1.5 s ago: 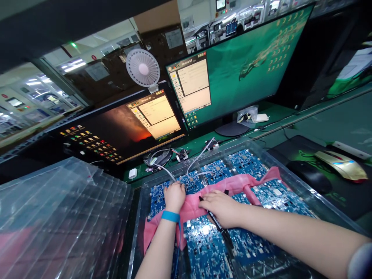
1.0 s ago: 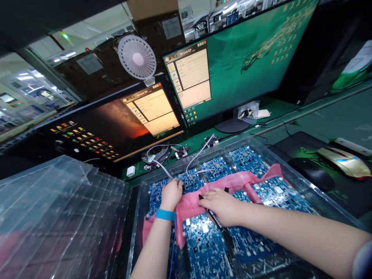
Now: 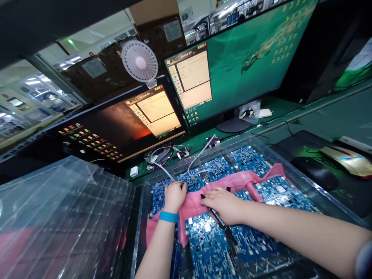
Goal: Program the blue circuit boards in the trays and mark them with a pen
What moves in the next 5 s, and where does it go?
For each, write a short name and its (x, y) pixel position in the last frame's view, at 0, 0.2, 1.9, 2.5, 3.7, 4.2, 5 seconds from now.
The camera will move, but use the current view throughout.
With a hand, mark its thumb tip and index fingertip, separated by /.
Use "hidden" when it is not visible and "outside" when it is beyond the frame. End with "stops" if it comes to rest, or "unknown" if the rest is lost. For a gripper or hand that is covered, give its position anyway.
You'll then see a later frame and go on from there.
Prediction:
black marker pen: (216, 215) (217, 216) hidden (231, 211) (217, 228) stops
pink foam strip: (219, 184) (219, 184) (219, 184) (210, 196) (214, 191) (217, 190) (219, 188)
left hand: (185, 183)/(185, 187) (183, 189)/(181, 194) (257, 264)/(248, 258) (189, 208)/(189, 195) (185, 187)/(183, 187) (188, 182)/(184, 187) (187, 182)/(184, 188)

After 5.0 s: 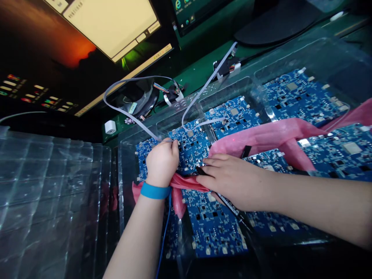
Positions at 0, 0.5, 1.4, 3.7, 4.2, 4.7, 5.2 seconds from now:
black marker pen: (224, 200) (224, 200) (225, 199) outside outside hidden (280, 98)
white ribbon programming cable: (137, 121) (136, 122) (136, 123) (128, 126) stops
pink foam strip: (224, 146) (224, 147) (224, 146) (208, 155) stops
right hand: (216, 195)/(199, 182) (218, 194)/(198, 181) (218, 192)/(198, 181) outside/(369, 110) unknown

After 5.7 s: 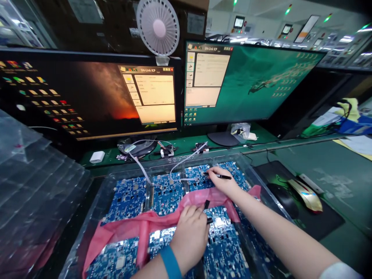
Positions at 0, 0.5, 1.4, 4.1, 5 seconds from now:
black marker pen: (220, 176) (224, 175) (215, 198) stops
white ribbon programming cable: (176, 166) (176, 166) (176, 166) (208, 172) (206, 171)
left hand: (207, 225)/(209, 220) (207, 226)/(209, 219) (200, 218)/(204, 208) (204, 217)/(204, 204) (204, 217)/(205, 206)
right hand: (210, 172)/(206, 174) (212, 170)/(207, 170) (205, 192)/(197, 199) (226, 168)/(230, 172) (225, 169)/(229, 173)

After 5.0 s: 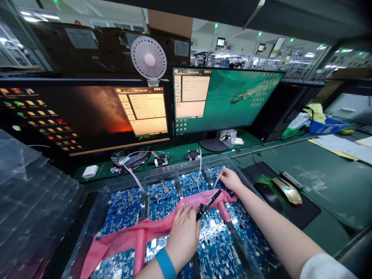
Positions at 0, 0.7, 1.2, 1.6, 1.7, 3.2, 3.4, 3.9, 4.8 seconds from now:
black marker pen: (209, 204) (207, 204) (206, 204) (206, 204) (206, 204) (201, 192) (181, 191) (180, 190) (194, 201)
gold computer mouse: (288, 191) (288, 191) (282, 185) (281, 185) (281, 185) (291, 195) stops
left hand: (198, 221)/(199, 210) (196, 221)/(197, 211) (195, 222)/(196, 212) (194, 223)/(196, 212) (194, 223)/(196, 211) (170, 232)/(171, 232) (171, 233)/(175, 223) (174, 229)/(174, 227) (167, 219)/(169, 213)
right hand: (217, 174)/(221, 177) (222, 179)/(223, 176) (278, 186)/(279, 183) unknown

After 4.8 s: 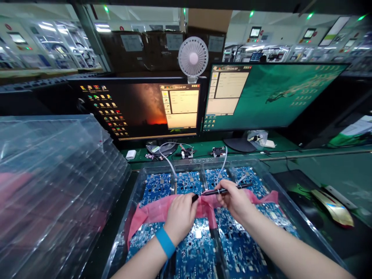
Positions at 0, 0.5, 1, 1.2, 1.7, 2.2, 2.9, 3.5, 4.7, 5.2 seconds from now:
black marker pen: (222, 191) (224, 207) (210, 209) (204, 210) (204, 214) (206, 214) (208, 216) (208, 216) (307, 214) (329, 221)
white ribbon programming cable: (171, 165) (171, 165) (171, 165) (171, 165) (174, 164) (173, 168) (184, 191) (191, 192) (182, 191) (182, 191)
left hand: (196, 201)/(196, 197) (205, 218)/(207, 211) (191, 195)/(187, 192) (183, 186)/(179, 188) (185, 181)/(180, 184) (184, 186)/(181, 189) (187, 239)/(187, 244) (190, 244)/(188, 249) outside (258, 275)/(251, 260)
right hand: (220, 182)/(217, 190) (211, 196)/(201, 198) unknown

